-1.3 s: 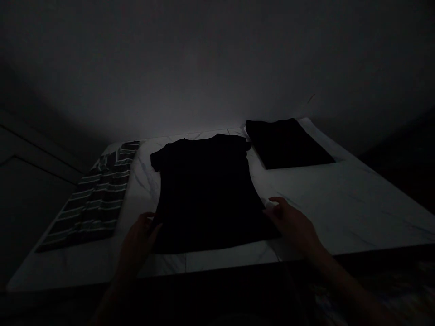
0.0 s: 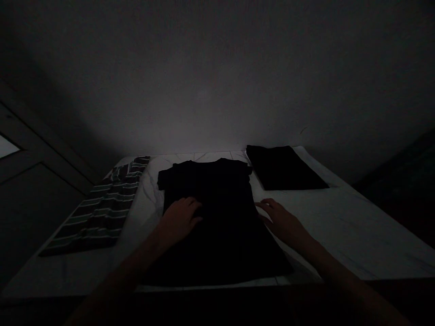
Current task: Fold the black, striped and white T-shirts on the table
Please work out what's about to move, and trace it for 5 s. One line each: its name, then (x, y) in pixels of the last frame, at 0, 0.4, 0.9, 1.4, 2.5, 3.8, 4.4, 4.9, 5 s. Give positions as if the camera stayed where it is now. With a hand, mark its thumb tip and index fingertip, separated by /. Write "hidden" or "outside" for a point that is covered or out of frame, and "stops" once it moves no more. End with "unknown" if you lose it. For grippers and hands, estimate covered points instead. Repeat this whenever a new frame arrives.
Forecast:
black T-shirt: (212, 219) (207, 214) (206, 208) (208, 210) (210, 201) (208, 213) (210, 217) (207, 221) (206, 221)
left hand: (198, 217)/(202, 208) (235, 175)/(237, 169) (240, 171)/(237, 164) (243, 171)/(239, 166) (198, 162)/(200, 157) (157, 175)/(154, 177) (152, 234)/(150, 239) (141, 248)/(138, 256) (140, 252)/(136, 260)
right hand: (260, 214)/(252, 204) (254, 169)/(252, 167) (245, 162)/(244, 161) (246, 169)/(248, 161) (209, 169)/(210, 165) (231, 166)/(234, 163) (261, 223)/(260, 214) (269, 242)/(266, 233) (271, 245)/(266, 236)

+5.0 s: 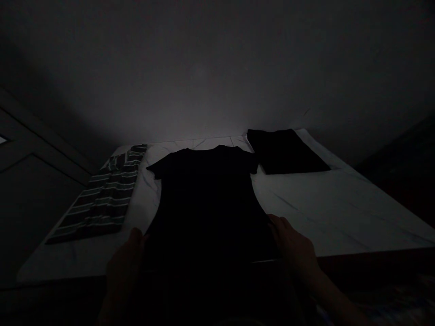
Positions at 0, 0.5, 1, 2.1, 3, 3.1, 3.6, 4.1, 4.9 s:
black T-shirt: (207, 206) (210, 207) (209, 201) (221, 204) (215, 197) (214, 196) (215, 197) (219, 202) (218, 204)
left hand: (144, 237)/(141, 245) (183, 216)/(181, 200) (169, 192)/(163, 187) (188, 198)/(193, 188) (182, 151)/(183, 146) (183, 150)/(185, 147) (186, 149)/(188, 147) (203, 173)/(201, 168) (200, 175)/(206, 165)
right hand: (271, 226)/(266, 217) (229, 206)/(224, 190) (182, 170)/(179, 169) (200, 148)/(198, 150) (202, 158)/(199, 156) (203, 158)/(199, 156) (203, 157)/(200, 158) (208, 158)/(209, 160) (213, 156)/(208, 155)

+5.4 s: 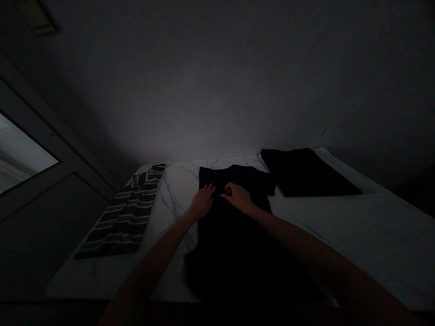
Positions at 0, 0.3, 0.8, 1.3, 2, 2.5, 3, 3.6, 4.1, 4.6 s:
black T-shirt: (237, 228) (236, 229) (239, 227) (240, 225) (240, 228) (242, 227) (242, 227) (242, 224) (241, 221) (227, 231)
left hand: (211, 199)/(215, 187) (215, 188)/(215, 180) (209, 210)/(209, 204) (205, 265)/(202, 253) (196, 292)/(208, 282) (205, 237)/(214, 224) (223, 227)/(226, 214) (278, 183)/(270, 176) (257, 164)/(253, 162) (218, 173)/(215, 170)
right hand: (222, 195)/(225, 190) (222, 195)/(220, 192) (221, 225)/(218, 209) (230, 256)/(219, 251) (231, 287)/(222, 287) (224, 265)/(215, 242) (256, 249)/(254, 225) (275, 234)/(273, 226) (278, 236)/(268, 222) (250, 265)/(234, 247)

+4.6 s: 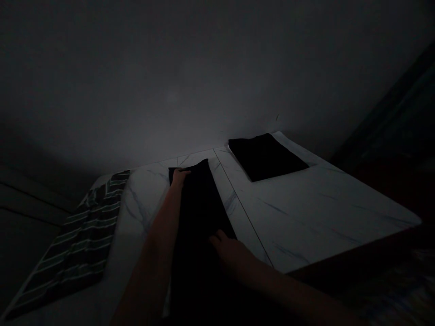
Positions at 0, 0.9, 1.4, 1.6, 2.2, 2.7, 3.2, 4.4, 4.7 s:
black T-shirt: (200, 231) (203, 225) (205, 231) (207, 231) (201, 227) (201, 210) (198, 204) (201, 228) (205, 236)
left hand: (189, 172)/(185, 169) (185, 177)/(180, 173) (189, 182)/(188, 176) (190, 181)/(189, 175) (175, 178)/(172, 180) (180, 169)/(176, 162) (198, 262)/(204, 237) outside/(215, 314) unknown
right hand: (225, 259)/(209, 245) (200, 173)/(201, 166) (194, 199)/(190, 187) (200, 211)/(195, 196) (205, 170)/(206, 164) (198, 171)/(198, 164) (216, 242)/(207, 220) (261, 288)/(236, 295) (223, 226)/(218, 225)

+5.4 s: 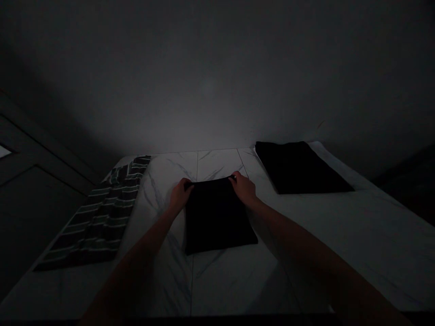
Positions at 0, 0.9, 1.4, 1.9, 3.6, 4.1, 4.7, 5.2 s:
black T-shirt: (217, 216) (217, 217) (259, 187) (302, 164) (303, 170) stops
striped T-shirt: (102, 214) (102, 214) (102, 214) (102, 214) (73, 228) (121, 262) (204, 240) (219, 228)
left hand: (192, 187)/(191, 184) (197, 203)/(194, 189) (240, 181)/(236, 161) (282, 168)/(272, 155) (122, 210)/(119, 208) (191, 219)/(190, 216) (253, 243)/(255, 247) (205, 194)/(201, 185)
right hand: (230, 179)/(232, 177) (228, 197)/(233, 196) (266, 171)/(261, 167) (305, 156)/(306, 156) unknown

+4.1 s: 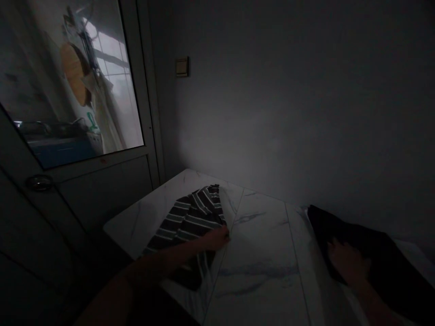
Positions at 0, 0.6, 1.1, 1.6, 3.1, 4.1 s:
striped T-shirt: (187, 234) (239, 259) (251, 262) (235, 257) (240, 223) (259, 231)
left hand: (227, 239)/(227, 236) (285, 302)/(285, 308) (244, 225)/(242, 215) unknown

